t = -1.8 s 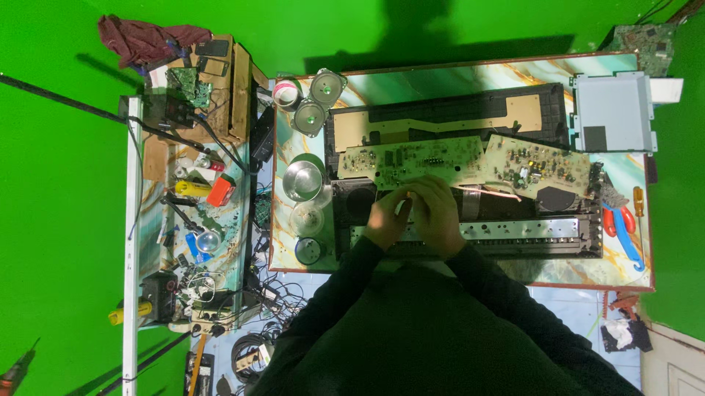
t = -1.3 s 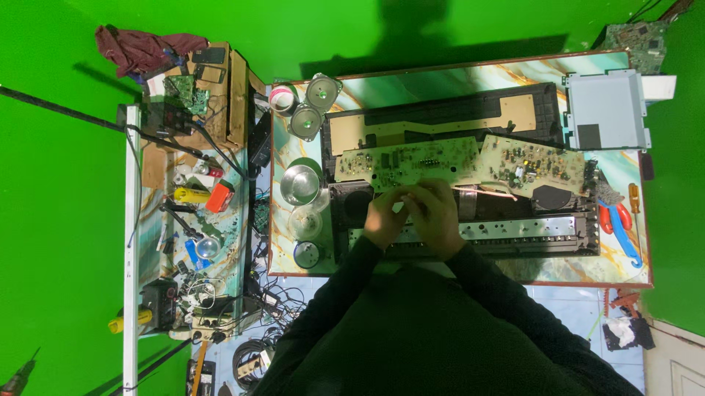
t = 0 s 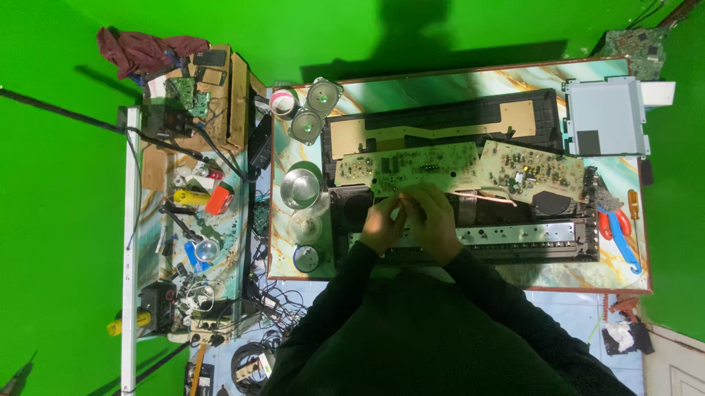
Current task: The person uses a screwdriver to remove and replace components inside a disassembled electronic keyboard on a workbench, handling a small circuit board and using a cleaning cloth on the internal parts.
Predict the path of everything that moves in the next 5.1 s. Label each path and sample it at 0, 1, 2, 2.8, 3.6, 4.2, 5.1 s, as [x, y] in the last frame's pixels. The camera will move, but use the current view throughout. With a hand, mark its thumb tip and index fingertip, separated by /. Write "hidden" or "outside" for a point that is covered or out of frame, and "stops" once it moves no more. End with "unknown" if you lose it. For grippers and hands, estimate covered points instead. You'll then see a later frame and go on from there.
orange and black screwdriver: [402, 197] [403, 199] [403, 197] [409, 197] [412, 197] [414, 194] [432, 202]
right hand: [404, 200]/[404, 191] [404, 203]/[407, 191] [408, 199]/[407, 189] [414, 197]/[411, 189] [406, 200]/[412, 188] [407, 199]/[408, 180] [413, 210]/[411, 205]

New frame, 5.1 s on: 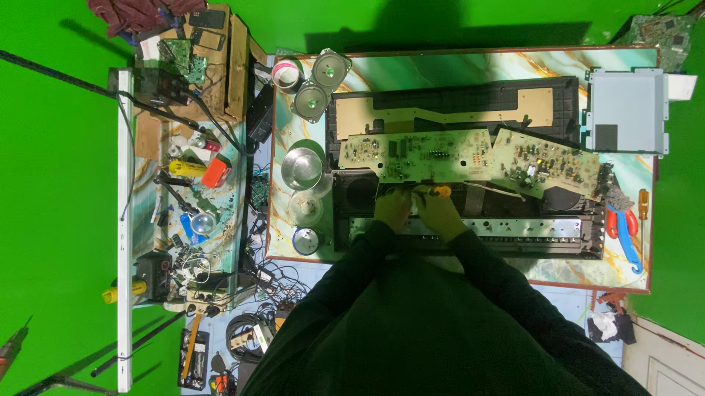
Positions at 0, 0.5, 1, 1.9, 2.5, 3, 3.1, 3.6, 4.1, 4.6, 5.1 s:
orange and black screwdriver: [436, 191] [444, 192] [471, 195] [492, 233] [438, 295] [348, 292] [323, 292] [292, 301] [210, 297] [188, 273] [209, 250]
left hand: [408, 203]/[407, 195] [411, 198]/[407, 191] [408, 204]/[401, 195] [393, 211]/[391, 212] [358, 284]/[366, 280] [354, 335]/[356, 330] [344, 331]/[347, 330] [305, 335]/[316, 338] [225, 327]/[241, 329] [204, 304]/[214, 308] [216, 279]/[229, 280]
right hand: [416, 198]/[415, 193] [414, 198]/[416, 191] [418, 198]/[418, 193] [423, 215]/[425, 211] [372, 288]/[370, 280] [347, 333]/[343, 323] [347, 339]/[347, 335] [307, 359]/[304, 352] [221, 350]/[221, 346] [207, 311]/[209, 307] [214, 297]/[213, 294]

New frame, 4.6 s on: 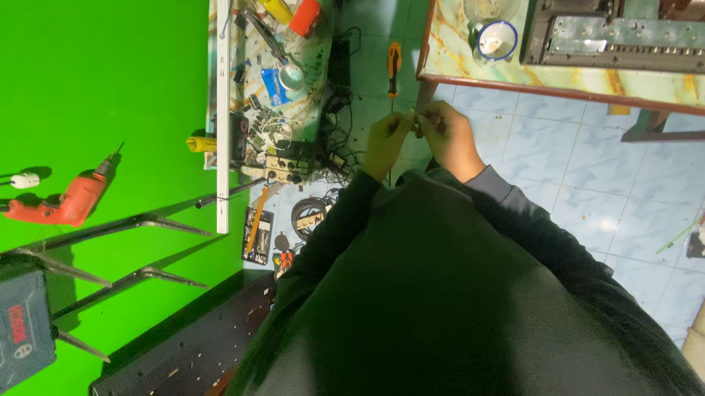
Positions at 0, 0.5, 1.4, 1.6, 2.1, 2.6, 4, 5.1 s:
orange and black screwdriver: [394, 73] [415, 51] [510, 57] [514, 71] [518, 77] [524, 67] [679, 116] [638, 72]
left hand: [409, 116]/[411, 130] [420, 92]/[425, 103] [481, 82]/[480, 78] [482, 82]/[483, 78] [486, 83]/[487, 79] [490, 75]/[494, 71] [658, 133]/[643, 141] [641, 90]/[630, 95]
right hand: [420, 120]/[422, 116] [436, 102]/[436, 95] [483, 104]/[490, 98] [479, 102]/[488, 103] [478, 97]/[490, 97] [492, 96]/[513, 82] outside [694, 92]/[697, 82]

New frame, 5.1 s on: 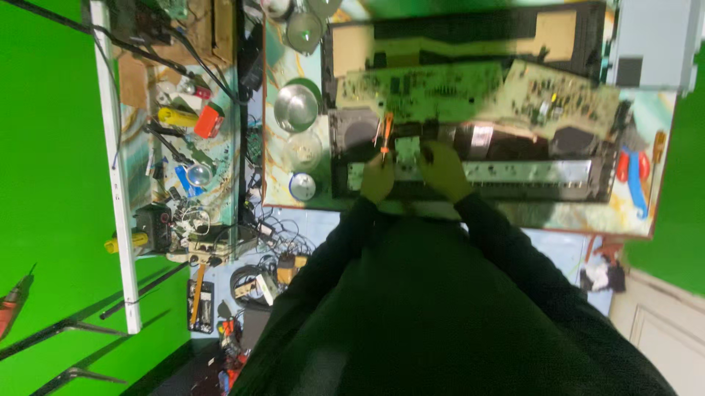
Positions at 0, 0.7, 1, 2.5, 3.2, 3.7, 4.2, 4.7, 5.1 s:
orange and black screwdriver: [387, 136] [405, 134] [389, 133] [407, 193] [420, 192] stops
small square metal plate: [408, 151] [408, 151] [408, 156] [409, 184] [404, 183] [412, 198] [486, 231] [613, 257] [630, 213]
left hand: [390, 154]/[392, 155] [401, 153]/[402, 157] [392, 156]/[394, 159] [400, 200]/[398, 193] [407, 221]/[393, 183] [406, 197]/[407, 189] [476, 218]/[485, 216] [600, 236]/[625, 246] [634, 189]/[662, 203]
right hand: [417, 155]/[423, 144] [416, 160]/[419, 150] [416, 159]/[424, 149] [414, 190]/[417, 190] [411, 192]/[412, 189] [423, 213]/[423, 221] [516, 256]/[506, 258] [658, 286]/[649, 275] [690, 244]/[684, 235]

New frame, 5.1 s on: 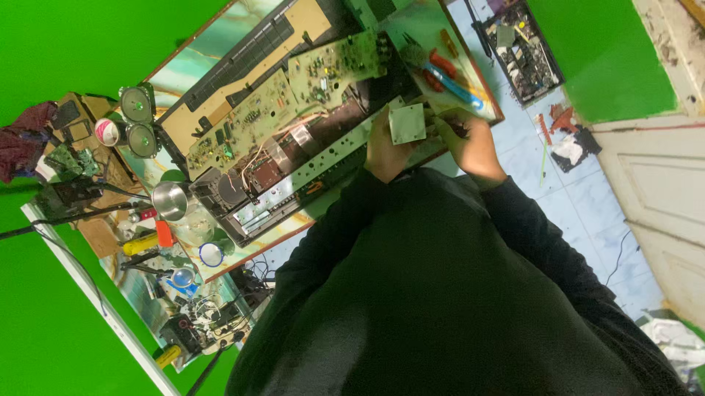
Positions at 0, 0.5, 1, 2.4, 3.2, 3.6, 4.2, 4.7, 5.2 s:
small square metal plate: [408, 123] [405, 95] [411, 97] [443, 84] [416, 118] [410, 137] [411, 142] [411, 124] [414, 107]
blue-handled cleaning brush: [443, 78] [443, 78] [428, 71] [454, 74] [428, 116] [420, 128] [416, 124] [417, 112] [436, 100]
left hand: [387, 107]/[417, 104] [382, 87]/[407, 69] [386, 99]/[404, 75] [420, 83]/[435, 60] [390, 108]/[417, 97] [384, 130]/[401, 113] [385, 135]/[408, 126] [386, 113]/[407, 98] [389, 99]/[415, 76]
right hand: [441, 126]/[440, 120] [438, 82]/[441, 61] [433, 81]/[432, 64] [471, 79]/[459, 54] [438, 127]/[421, 97] [426, 144]/[414, 110] [423, 138]/[409, 104] [428, 126]/[411, 94] [439, 108]/[422, 78]

